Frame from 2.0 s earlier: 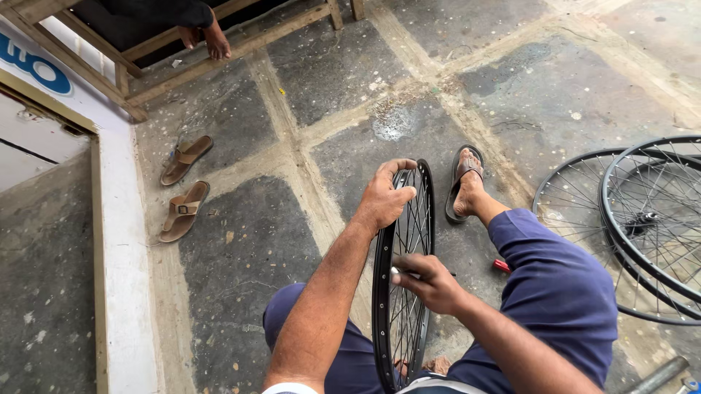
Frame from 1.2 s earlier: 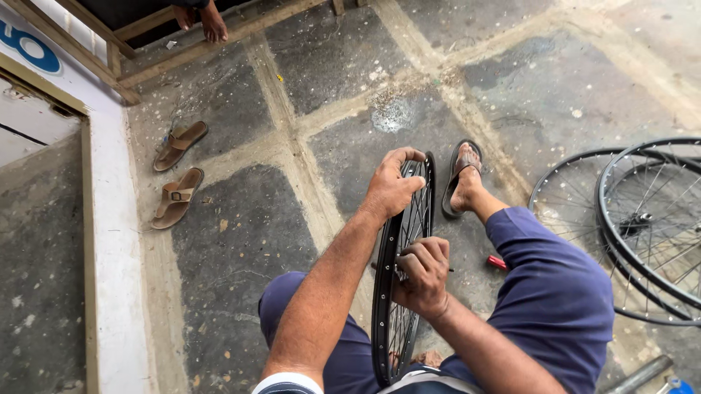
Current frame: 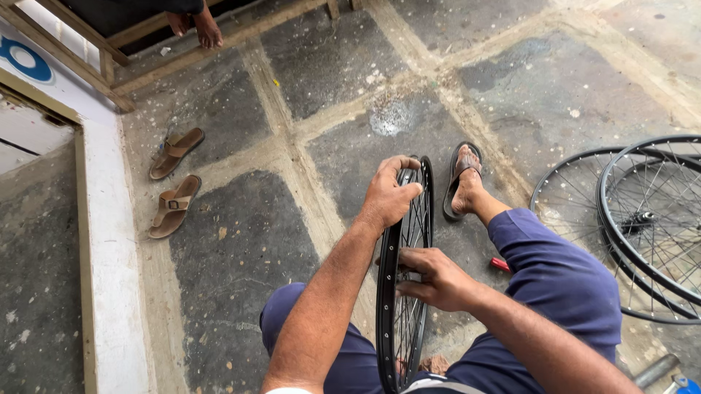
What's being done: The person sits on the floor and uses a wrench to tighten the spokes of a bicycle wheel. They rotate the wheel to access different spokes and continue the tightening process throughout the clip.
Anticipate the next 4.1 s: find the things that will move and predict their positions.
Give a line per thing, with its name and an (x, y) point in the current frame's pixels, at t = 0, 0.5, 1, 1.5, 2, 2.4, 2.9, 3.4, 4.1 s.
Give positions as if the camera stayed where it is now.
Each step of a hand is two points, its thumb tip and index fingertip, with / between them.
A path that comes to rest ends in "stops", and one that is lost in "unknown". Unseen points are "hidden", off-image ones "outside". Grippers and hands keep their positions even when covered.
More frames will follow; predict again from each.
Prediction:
black spoked bicycle wheel: (404, 269) (402, 248) (399, 252) (395, 251) (402, 239) (405, 266) (399, 263) (400, 264) (396, 252)
small metal spoke wrench: (402, 273) (415, 262) (409, 263) (399, 264) (400, 255) (397, 284) (393, 284) (393, 286) (397, 275)
left hand: (416, 190)/(416, 167) (415, 175)/(412, 148) (416, 178)/(414, 150) (412, 181)/(398, 142) (415, 182)/(396, 153) (412, 185)/(395, 157) (410, 186)/(396, 156) (409, 184)/(397, 156) (413, 175)/(402, 147)
right hand: (396, 293)/(389, 265) (404, 269)/(402, 254) (394, 282)/(388, 254) (393, 272)/(389, 264) (400, 258)/(396, 249) (391, 280)/(398, 271) (374, 286)/(375, 276) (385, 286)/(390, 277) (395, 291)/(385, 272)

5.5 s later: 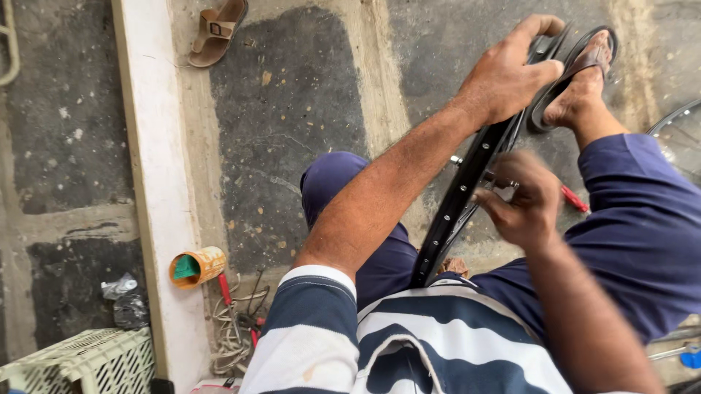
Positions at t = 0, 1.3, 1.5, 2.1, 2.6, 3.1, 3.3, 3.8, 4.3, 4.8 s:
black spoked bicycle wheel: (482, 162) (509, 124) (511, 123) (516, 131) (527, 130) (492, 136) (497, 135) (495, 140) (495, 152) (489, 153)
small metal spoke wrench: (501, 192) hidden hidden (552, 90) (548, 130) (495, 150) (494, 148) (490, 153) (471, 166) (483, 184)
left hand: (550, 68)/(550, 26) (388, 162)/(400, 144) (379, 162)/(390, 150) (534, 112)/(561, 66) (541, 159)/(572, 95) (523, 66)/outside (529, 70)/(513, 4) (525, 71)/(505, 10) (551, 68)/(523, 16) (556, 70)/(531, 16)
right hand: (472, 193)/(484, 186) (520, 176)/(559, 164) (509, 166)/(547, 149) (526, 148)/(542, 131) (561, 139)/(544, 133) (483, 165)/(499, 151) (481, 165)/(496, 149) (479, 169)/(493, 152) (471, 171)/(467, 160) (461, 169)/(484, 168)

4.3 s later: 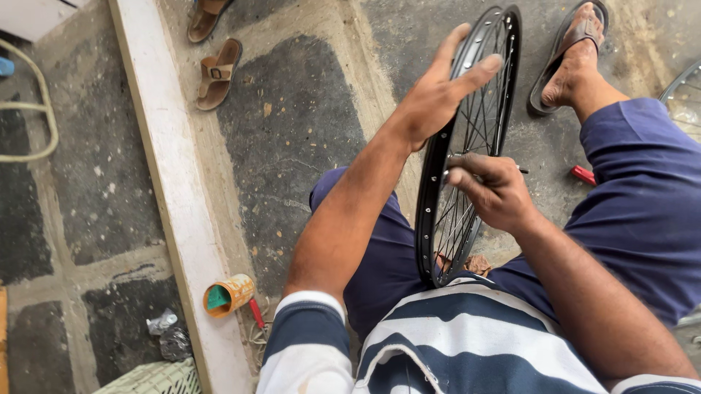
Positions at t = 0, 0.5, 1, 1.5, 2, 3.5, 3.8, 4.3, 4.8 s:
black spoked bicycle wheel: (467, 155) (464, 156) (466, 150) (454, 162) (460, 158) (459, 165) (458, 164) (452, 162) (457, 160)
small metal spoke wrench: (448, 173) (459, 190) (465, 180) (468, 173) (451, 167) (455, 188) (467, 176) (446, 188) (460, 171)
left hand: (492, 72)/(462, 24) (503, 69)/(471, 21) (508, 72)/(478, 20) (467, 98)/(449, 47) (500, 60)/(466, 10) (504, 74)/(488, 25) (497, 72)/(484, 23) stops
right hand: (448, 178)/(443, 167) (436, 179)/(455, 175) (468, 192)/(443, 170) (458, 197)/(468, 166) (453, 180)/(447, 165) (431, 185)/(427, 169) (456, 195)/(450, 180) (418, 176)/(443, 176) (456, 182)/(451, 166)

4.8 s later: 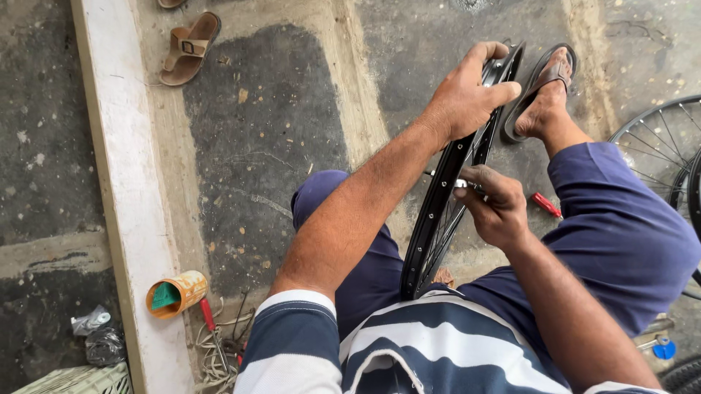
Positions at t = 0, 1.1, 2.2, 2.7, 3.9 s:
small metal spoke wrench: (462, 185) (470, 183) (485, 181) hidden (454, 198)
left hand: (512, 93)/(499, 52) (526, 91)/(514, 50) (525, 85)/(508, 45) (509, 62)/(486, 57) (523, 81)/(492, 40)
right hand: (456, 195)/(454, 179) (471, 193)/(454, 171) (470, 197)/(464, 169) (453, 215)/(449, 209) (441, 189)/(459, 188)

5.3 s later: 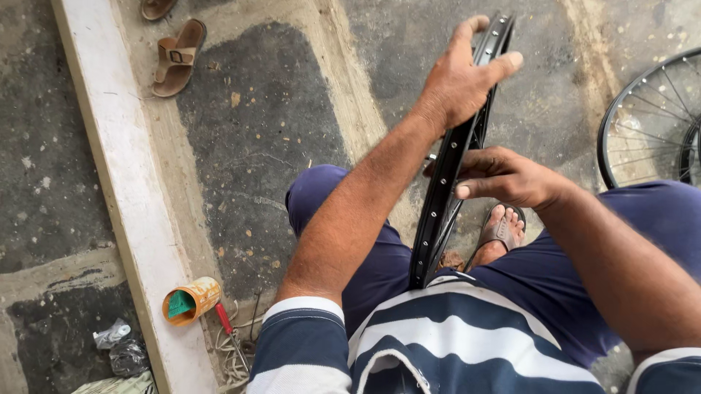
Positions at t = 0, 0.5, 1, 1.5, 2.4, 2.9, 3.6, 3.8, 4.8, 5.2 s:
right hand: (457, 194)/(436, 175) (451, 182)/(445, 165) (438, 181)/(454, 175) (447, 192)/(456, 168) (441, 187)/(458, 178) (444, 196)/(459, 172) (442, 191)/(449, 170) (441, 184)/(453, 173) (452, 181)/(435, 161) (425, 176)/(459, 177)

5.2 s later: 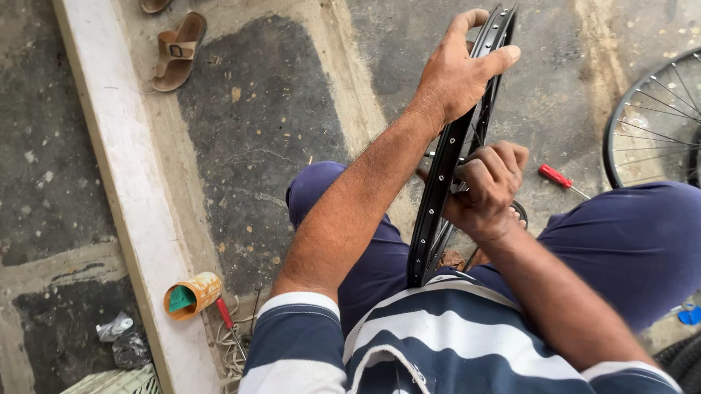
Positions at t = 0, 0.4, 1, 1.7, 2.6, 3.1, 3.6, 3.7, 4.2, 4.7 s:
left hand: (515, 53)/(486, 15) (509, 55)/(479, 16) (509, 48)/(479, 32) (506, 49)/(478, 17) (506, 50)/(471, 6) (503, 55)/(474, 13) (510, 56)/(479, 13) (511, 59)/(481, 14) (506, 62)/(483, 12) (506, 60)/(475, 35)
right hand: (427, 175)/(462, 176) (457, 188)/(440, 164) (449, 201)/(447, 196) (458, 170)/(445, 154) (439, 176)/(432, 159) (450, 186)/(455, 170) (443, 184)/(451, 165) (450, 191)/(440, 168) (454, 186)/(439, 162) (450, 209)/(453, 202)

